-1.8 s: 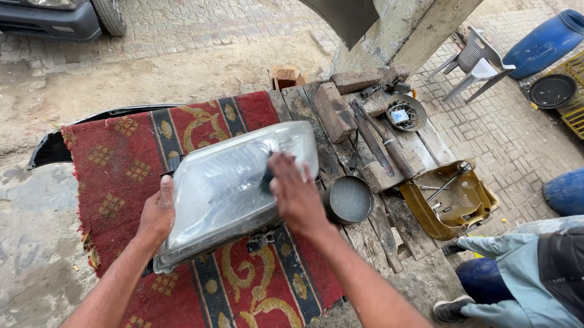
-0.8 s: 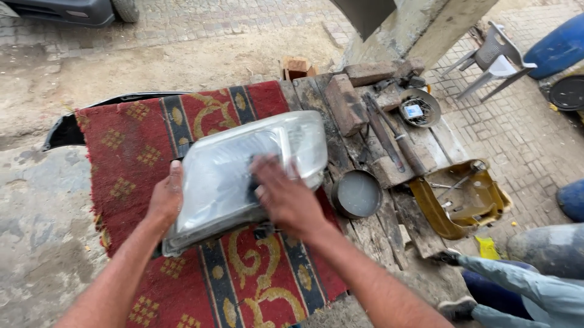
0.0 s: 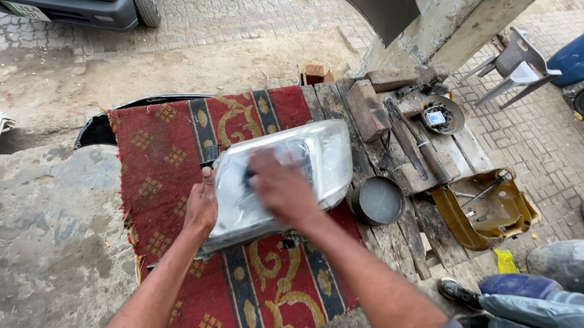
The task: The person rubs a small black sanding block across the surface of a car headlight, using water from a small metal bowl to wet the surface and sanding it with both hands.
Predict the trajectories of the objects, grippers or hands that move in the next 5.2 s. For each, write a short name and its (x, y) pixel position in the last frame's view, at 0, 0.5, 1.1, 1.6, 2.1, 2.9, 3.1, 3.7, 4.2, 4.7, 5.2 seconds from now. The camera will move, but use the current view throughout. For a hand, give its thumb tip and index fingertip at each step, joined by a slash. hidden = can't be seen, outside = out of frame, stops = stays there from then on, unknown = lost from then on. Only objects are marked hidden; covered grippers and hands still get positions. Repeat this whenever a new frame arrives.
cloudy car headlight: (272, 184) (274, 185) (267, 185) (265, 184) (267, 185) (267, 188) (267, 187) (274, 188) (266, 184) (259, 173) (276, 178)
small black sanding block: (252, 176) (295, 166) (340, 152) (342, 146) (332, 163) (321, 141) (307, 142) (324, 141) (319, 183) (316, 167) (325, 150)
left hand: (206, 173)/(225, 191) (215, 172)/(218, 176) (206, 169)/(212, 184) (209, 169)/(206, 186) (207, 172)/(204, 186) (204, 178)/(206, 193) (203, 181)/(206, 196) (206, 180)/(215, 193) (196, 180)/(202, 189) (189, 177)/(198, 195) (215, 176)/(220, 182)
right hand: (257, 178)/(253, 155) (299, 178)/(296, 152) (343, 155)/(346, 139) (342, 146)/(342, 134) (339, 171)/(334, 149) (326, 134)/(316, 123) (311, 143)/(303, 130) (332, 145)/(327, 129) (327, 191)/(319, 165) (323, 168)/(321, 147) (329, 154)/(334, 137)

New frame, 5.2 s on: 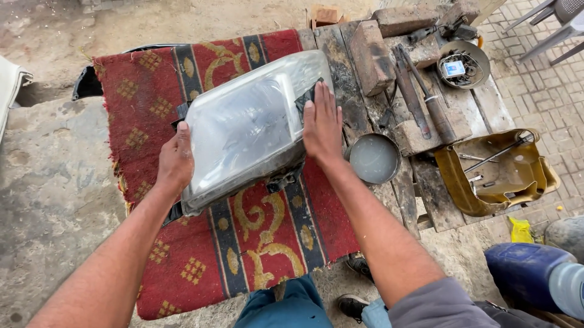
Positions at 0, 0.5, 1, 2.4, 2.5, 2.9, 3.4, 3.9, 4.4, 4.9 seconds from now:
cloudy car headlight: (255, 129) (252, 133) (256, 133) (261, 152) (261, 152) (263, 150) (264, 150) stops
small black sanding block: (308, 98) (281, 126) (290, 100) (229, 143) (208, 149) (218, 170) (230, 185) (292, 160) (252, 178) (308, 143)
left hand: (185, 124)/(198, 132) (185, 127)/(195, 134) (191, 130)/(201, 142) (177, 122)/(211, 122) (168, 118)/(209, 124) (170, 120)/(209, 122) (175, 121)/(209, 125) (190, 124)/(214, 123) (209, 133)/(211, 126) (236, 144)/(213, 126)
right hand: (310, 103)/(319, 84) (279, 137)/(277, 107) (288, 108)/(298, 82) (229, 152)/(227, 123) (213, 151)/(208, 124) (230, 172)/(216, 145) (239, 199)/(222, 175) (294, 172)/(300, 145) (255, 192)/(252, 163) (304, 148)/(320, 125)

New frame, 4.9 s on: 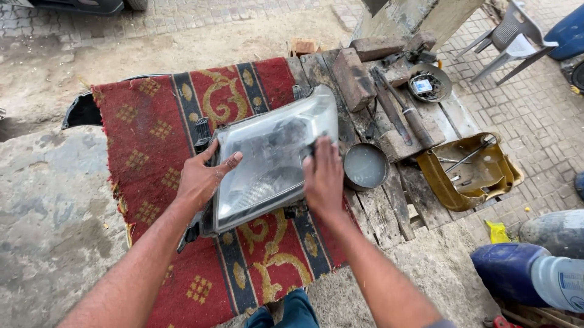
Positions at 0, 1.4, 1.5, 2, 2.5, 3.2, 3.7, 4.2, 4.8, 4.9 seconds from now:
cloudy car headlight: (272, 161) (271, 160) (273, 160) (270, 160) (272, 161) (263, 153) (259, 152) (261, 150) stops
small black sanding block: (309, 152) (266, 136) (287, 120) (264, 156) (290, 138) (289, 145) (293, 155) (240, 178) (282, 132) (263, 127)
left hand: (244, 156)/(218, 142) (232, 130)/(204, 131) (202, 124)/(203, 133) (233, 132)/(204, 130) (229, 131)/(204, 130) (212, 118)/(199, 126) (209, 114)/(197, 123) (210, 114)/(198, 123) (214, 118)/(198, 124) (217, 121)/(198, 123)
right hand: (307, 156)/(318, 136) (270, 142)/(260, 130) (290, 121)/(289, 106) (268, 158)/(263, 133) (292, 152)/(292, 125) (294, 157)/(296, 131) (290, 167)/(292, 140) (232, 205)/(222, 181) (279, 143)/(283, 120) (260, 127)/(263, 104)

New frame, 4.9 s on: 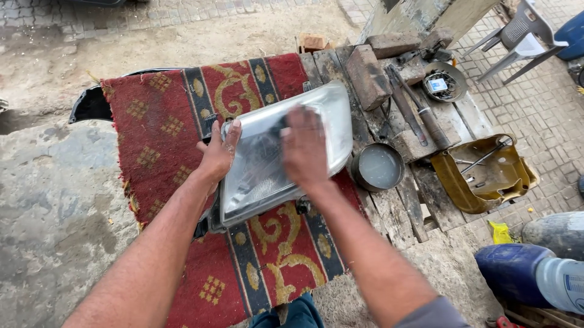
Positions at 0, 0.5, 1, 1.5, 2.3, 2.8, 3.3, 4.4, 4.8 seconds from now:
cloudy car headlight: (282, 153) (278, 157) (280, 156) (278, 155) (270, 156) (274, 156) (277, 160) (281, 157) (285, 159)
small black sanding block: (284, 128) (287, 171) (311, 154) (329, 133) (334, 118) (331, 81) (314, 91) (335, 153) (311, 163)
left hand: (237, 120)/(215, 122) (234, 119)/(215, 122) (235, 119)/(216, 122) (234, 117)/(215, 122) (221, 115)/(213, 129) (224, 117)/(216, 128) (226, 120)/(210, 126) (236, 125)/(217, 126) (242, 131)/(218, 128)
right hand: (281, 127)/(284, 104) (292, 178)/(290, 150) (310, 164)/(313, 140) (334, 134)/(339, 116) (334, 123)/(337, 106) (333, 76)/(327, 76) (314, 87)/(309, 99) (340, 160)/(344, 139) (309, 177)/(314, 148)

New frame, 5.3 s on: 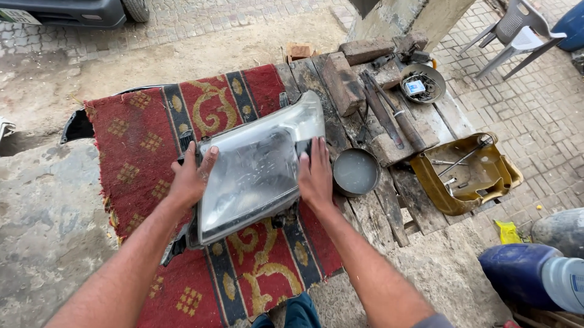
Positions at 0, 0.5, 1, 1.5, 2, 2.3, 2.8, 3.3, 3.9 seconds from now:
small black sanding block: (306, 149) (267, 159) (282, 132) (285, 156) (275, 157) (247, 195) (294, 171) (342, 168) (354, 171)
left hand: (216, 147)/(191, 142) (215, 145)/(191, 142) (214, 147)/(192, 143) (215, 144)/(192, 142) (203, 139)/(191, 137) (213, 150)/(191, 144) (208, 143)/(194, 142) (214, 145)/(191, 141) (216, 145)/(192, 143)
right hand: (303, 152)/(314, 136) (266, 175)/(259, 148) (281, 138)/(285, 118) (277, 161)/(283, 137) (270, 172)/(276, 147) (241, 218)/(236, 189) (300, 180)/(290, 163) (350, 174)/(341, 163) (363, 174)/(357, 167)

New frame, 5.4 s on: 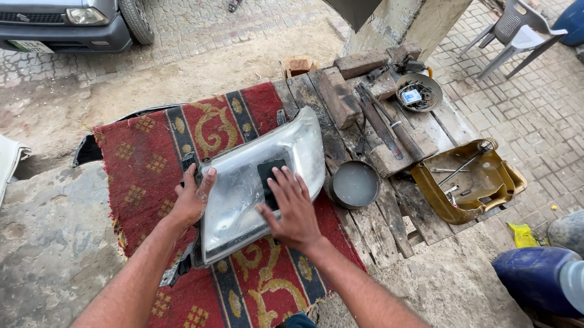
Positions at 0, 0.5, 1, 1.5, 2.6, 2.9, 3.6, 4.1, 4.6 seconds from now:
cloudy car headlight: (260, 186) (261, 185) (259, 186) (261, 183) (257, 186) (256, 186) (247, 179) (240, 178) (240, 172)
small black sanding block: (272, 180) (279, 151) (270, 162) (276, 164) (271, 169) (276, 161) (263, 160) (259, 162) hidden
left hand: (211, 170)/(192, 165) (212, 170)/(192, 164) (211, 168)/(193, 164) (216, 171)/(193, 163) (196, 165)/(194, 159) (188, 163)/(192, 157) (202, 167)/(179, 168) (190, 169)/(160, 169) (190, 166)/(192, 180)
right hand: (255, 206)/(267, 181) (280, 163)/(275, 144) (261, 182)/(264, 158) (265, 183)/(268, 160) (249, 201)/(263, 169) (257, 174)/(276, 148) (248, 194)/(257, 159) (247, 193)/(252, 159) (284, 140)/(308, 141)

